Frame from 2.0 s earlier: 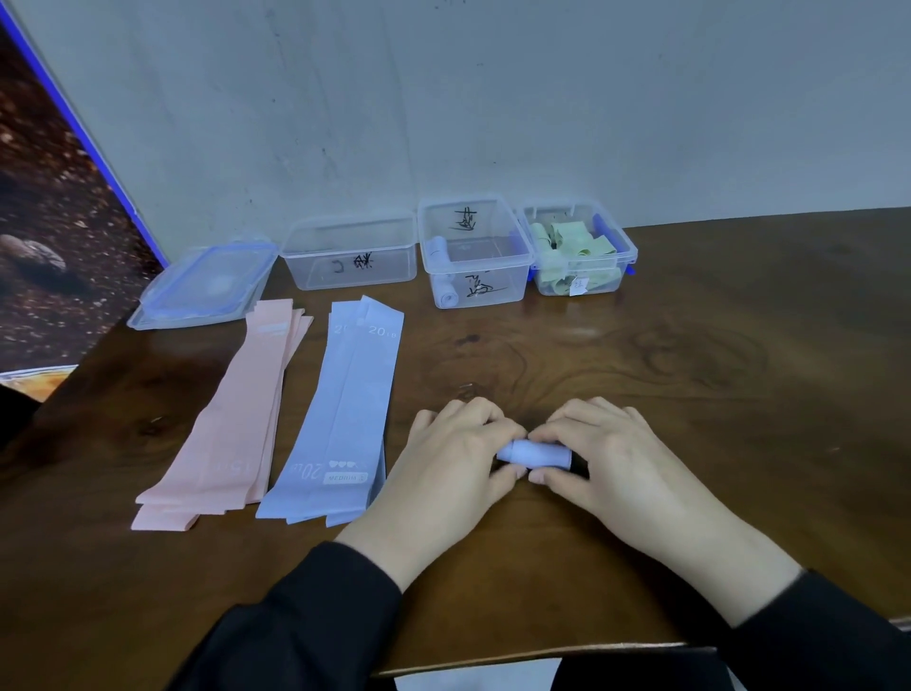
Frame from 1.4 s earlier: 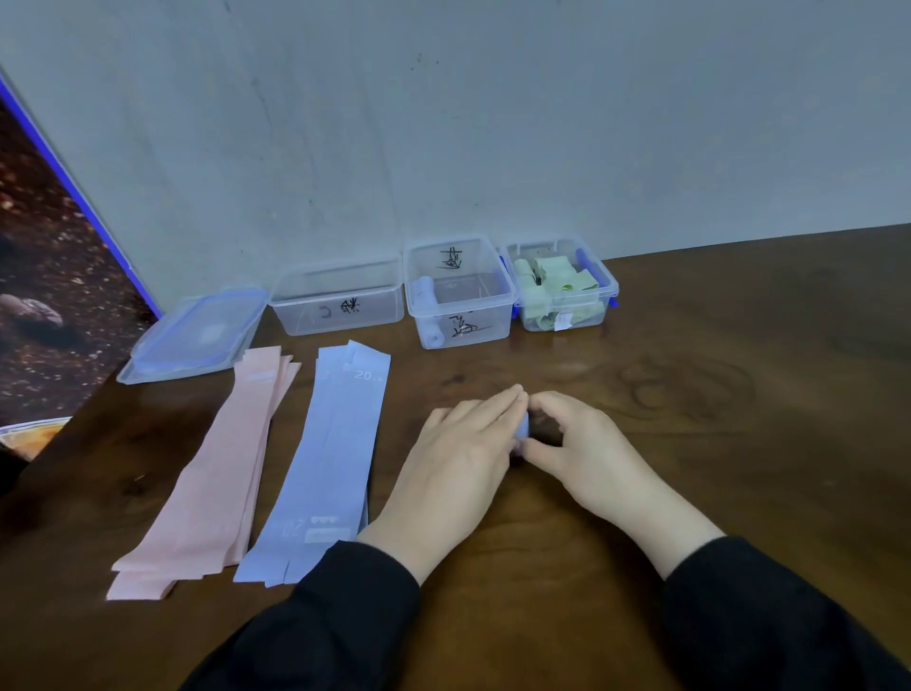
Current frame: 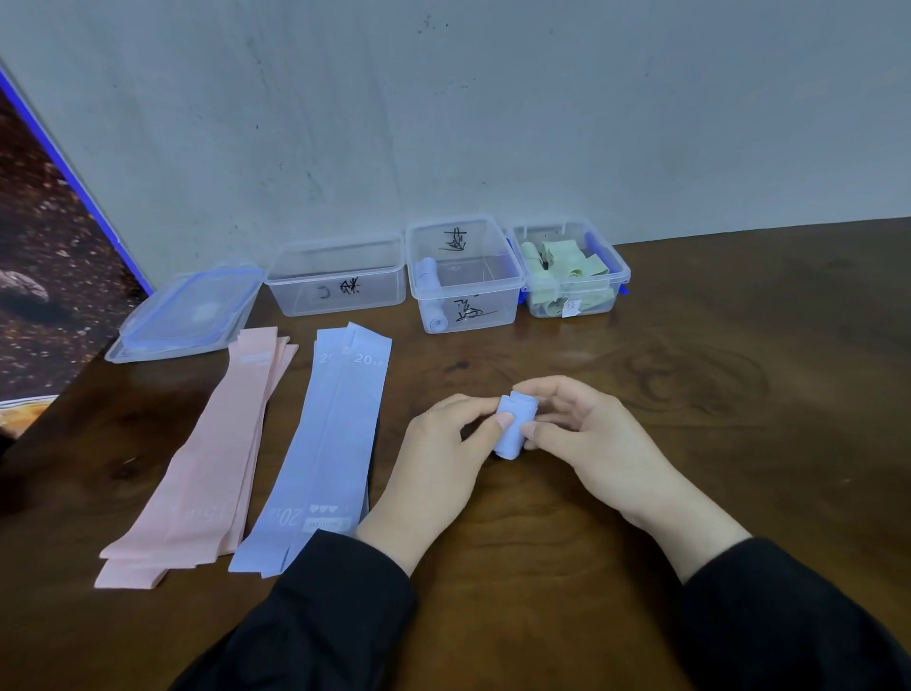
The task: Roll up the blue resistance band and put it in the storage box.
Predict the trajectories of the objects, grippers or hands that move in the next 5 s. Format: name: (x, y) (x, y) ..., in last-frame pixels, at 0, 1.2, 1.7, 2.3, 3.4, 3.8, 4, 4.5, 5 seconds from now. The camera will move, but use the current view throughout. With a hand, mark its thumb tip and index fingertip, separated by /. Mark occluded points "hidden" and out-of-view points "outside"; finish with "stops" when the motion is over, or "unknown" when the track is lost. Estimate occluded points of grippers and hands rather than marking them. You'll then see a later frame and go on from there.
blue resistance band: (514, 425) (474, 294) (461, 245) hidden hidden (467, 314) stops
blue resistance band: (350, 439) (350, 439) hidden hidden hidden (360, 434) (363, 437) (350, 438) (373, 400)
left hand: (502, 411)/(510, 399) (472, 277)/(470, 284) (402, 298)/(406, 276) (419, 307)/(417, 270) (382, 266)/(395, 253) (325, 360)/(334, 340) (335, 370)/(338, 346) (335, 350)/(331, 314) (377, 249)/(385, 279)
right hand: (528, 426)/(517, 390) (487, 292)/(464, 293) (466, 244)/(465, 234) (464, 295)/(457, 302) (410, 220)/(410, 242) (379, 345)/(377, 346) (384, 354)/(384, 346) (392, 330)/(385, 336) (408, 345)/(389, 332)

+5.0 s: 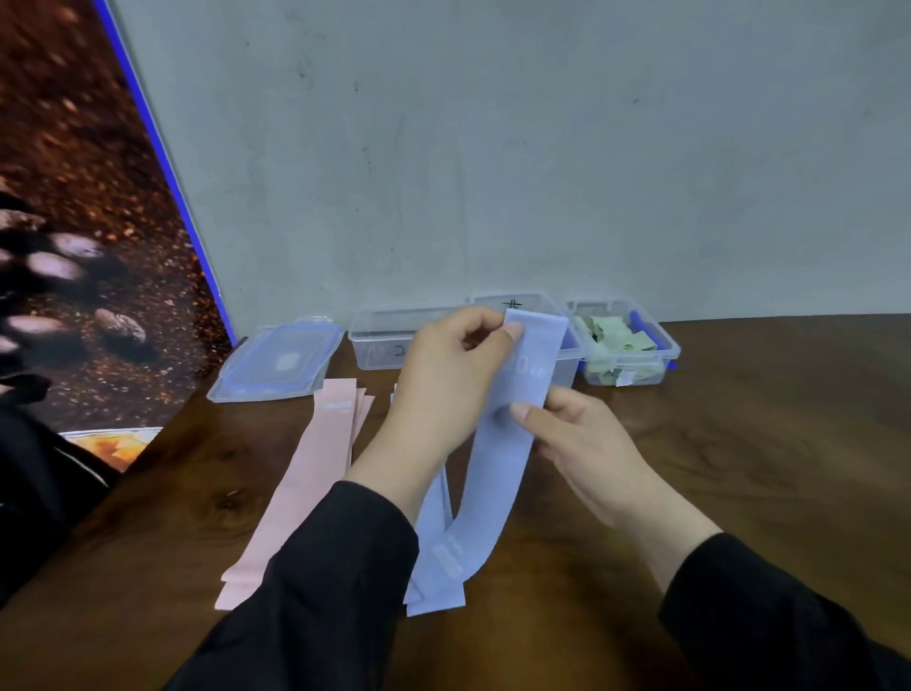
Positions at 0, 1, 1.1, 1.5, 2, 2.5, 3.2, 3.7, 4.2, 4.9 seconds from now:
blue resistance band: (500, 449) (586, 525) (576, 522) (579, 520) (569, 512) stops
left hand: (509, 325)/(513, 349) (568, 478)/(570, 444) (564, 467)/(561, 437) (580, 480)/(587, 461) (579, 632)/(571, 634) (572, 630)/(568, 641) (562, 620)/(567, 629) (572, 609)/(569, 621) (562, 598)/(559, 605) (564, 592)/(566, 596)
right hand: (516, 404)/(498, 392) (600, 508)/(597, 476) (600, 506)/(595, 471) (591, 506)/(585, 458) (597, 631)/(604, 634) (600, 646)/(604, 643) (601, 630)/(596, 630) (600, 616)/(593, 624) (601, 603)/(588, 610) (604, 597)/(592, 597)

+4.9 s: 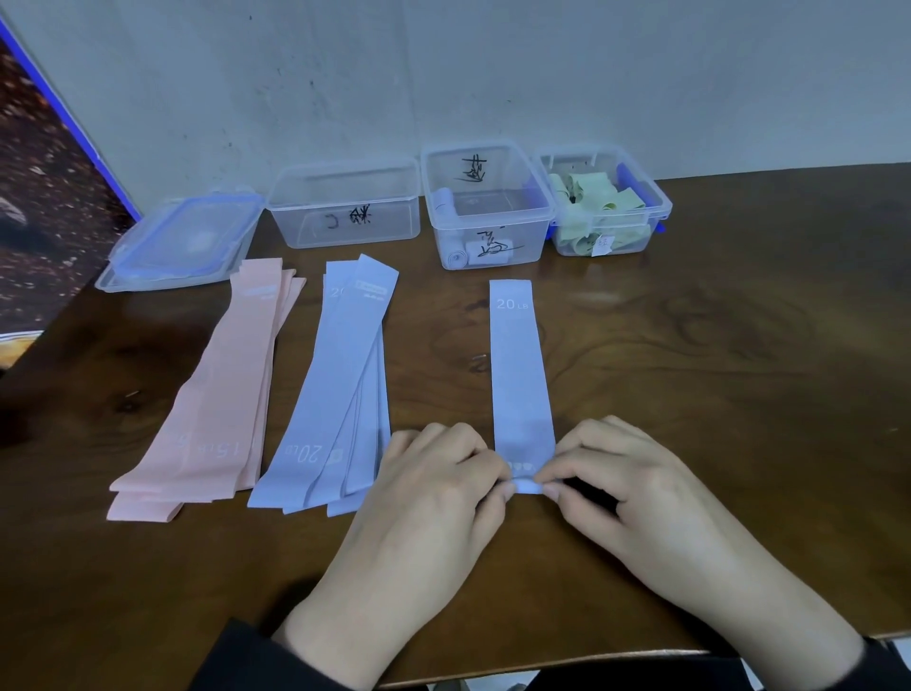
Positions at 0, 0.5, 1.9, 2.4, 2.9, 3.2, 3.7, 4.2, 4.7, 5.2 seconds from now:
blue resistance band: (520, 392) (521, 395) (519, 396) (517, 399) (519, 405) (518, 408) (517, 412) (516, 415) (517, 422) (517, 428)
left hand: (506, 483)/(507, 487) (508, 489)/(508, 481) (504, 485)/(510, 460) (496, 474)/(507, 464) (504, 478)/(508, 459) stops
right hand: (547, 487)/(536, 486) (551, 483)/(534, 480) (552, 476)/(533, 464) (549, 484)/(539, 469) (546, 490)/(536, 470) (549, 481)/(532, 466) (548, 483)/(531, 463) (548, 483)/(530, 454) (544, 495)/(534, 466) (546, 491)/(538, 467)

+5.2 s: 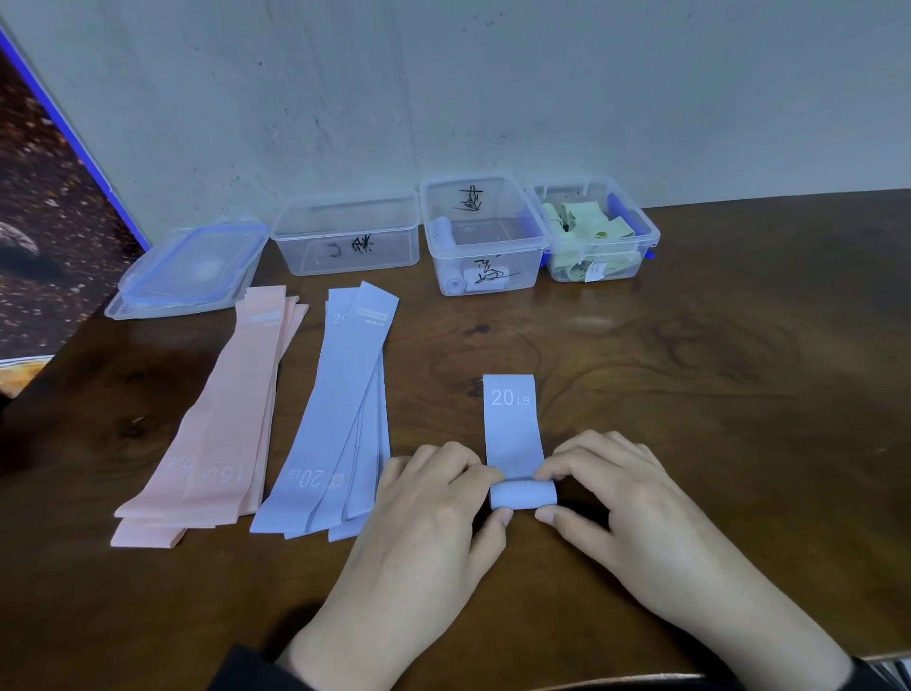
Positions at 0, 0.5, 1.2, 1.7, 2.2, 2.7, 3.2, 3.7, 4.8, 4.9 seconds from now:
blue resistance band: (514, 452) (516, 461) (517, 469) (519, 480) (520, 490) (519, 490) (515, 474) (513, 453) (479, 338) (478, 315)
left hand: (506, 510)/(501, 481) (506, 513)/(504, 478) (501, 515)/(502, 475) (504, 510)/(504, 472) (504, 512)/(501, 481) (509, 510)/(504, 479) (497, 490)/(503, 457) (509, 462)/(498, 436) (473, 301)/(497, 331) (473, 281)/(495, 312)
right hand: (543, 514)/(535, 489) (541, 506)/(530, 487) (542, 513)/(529, 489) (543, 504)/(527, 484) (539, 518)/(531, 487) (539, 509)/(526, 487) (535, 475)/(516, 463) (519, 472)/(501, 440) (504, 345)/(473, 309) (498, 322)/(467, 291)

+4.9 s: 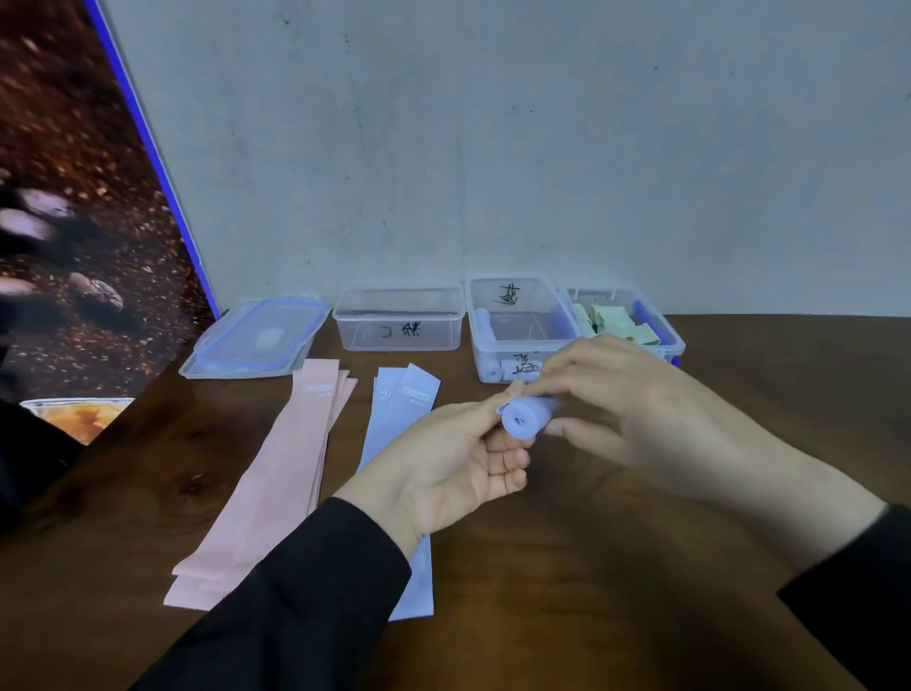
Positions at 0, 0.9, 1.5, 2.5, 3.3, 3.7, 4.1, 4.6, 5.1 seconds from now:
blue resistance band: (528, 415) (517, 293) (501, 310) stops
blue resistance band: (401, 412) (401, 412) (401, 412) (401, 412) (401, 412) (401, 412) (393, 487) (397, 465) (567, 445)
left hand: (530, 388)/(546, 416) (458, 332)/(462, 315) (479, 335)/(482, 309) (479, 337)/(482, 311) (449, 321)/(460, 330) (389, 358)/(405, 355) (397, 420)/(393, 388) (406, 404)/(410, 409) (552, 442)/(560, 472)
right hand: (549, 425)/(524, 396) (504, 290)/(529, 294) (505, 304)/(515, 307) (510, 302)/(509, 302) (500, 267)/(514, 285) (428, 407)/(425, 389) (429, 393)/(429, 361) (467, 348)/(452, 348) (663, 297)/(653, 292)

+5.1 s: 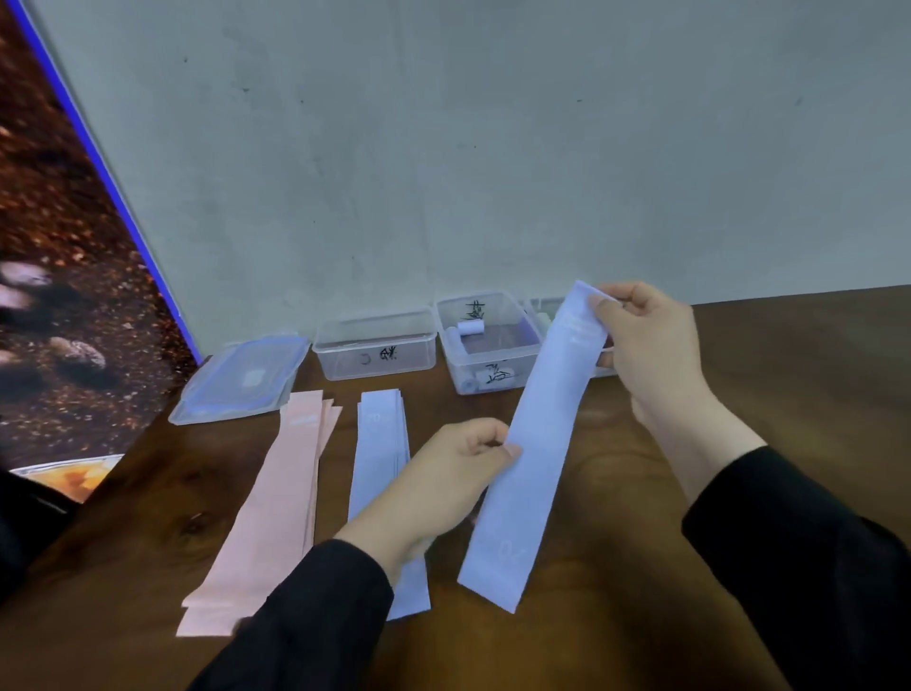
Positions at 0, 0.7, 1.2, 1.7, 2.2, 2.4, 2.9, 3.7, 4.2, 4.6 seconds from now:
blue resistance band: (538, 442) (557, 517) (556, 523) (555, 521) stops
left hand: (518, 438)/(529, 464) (540, 537)/(550, 513) (576, 637)/(573, 636) (585, 654)/(575, 648) (568, 629)/(568, 635) (570, 636)/(566, 637) (570, 620)/(567, 628) (576, 621)/(564, 606) (569, 606)/(562, 613) (572, 613)/(561, 608)
right hand: (600, 300)/(590, 297) (558, 475)/(549, 453) (607, 637)/(612, 641) (609, 649)/(611, 652) (606, 626)/(602, 639) (604, 641)/(596, 636) (599, 623)/(599, 629) (597, 617)/(587, 612) (598, 617)/(588, 610) (597, 609)/(588, 604)

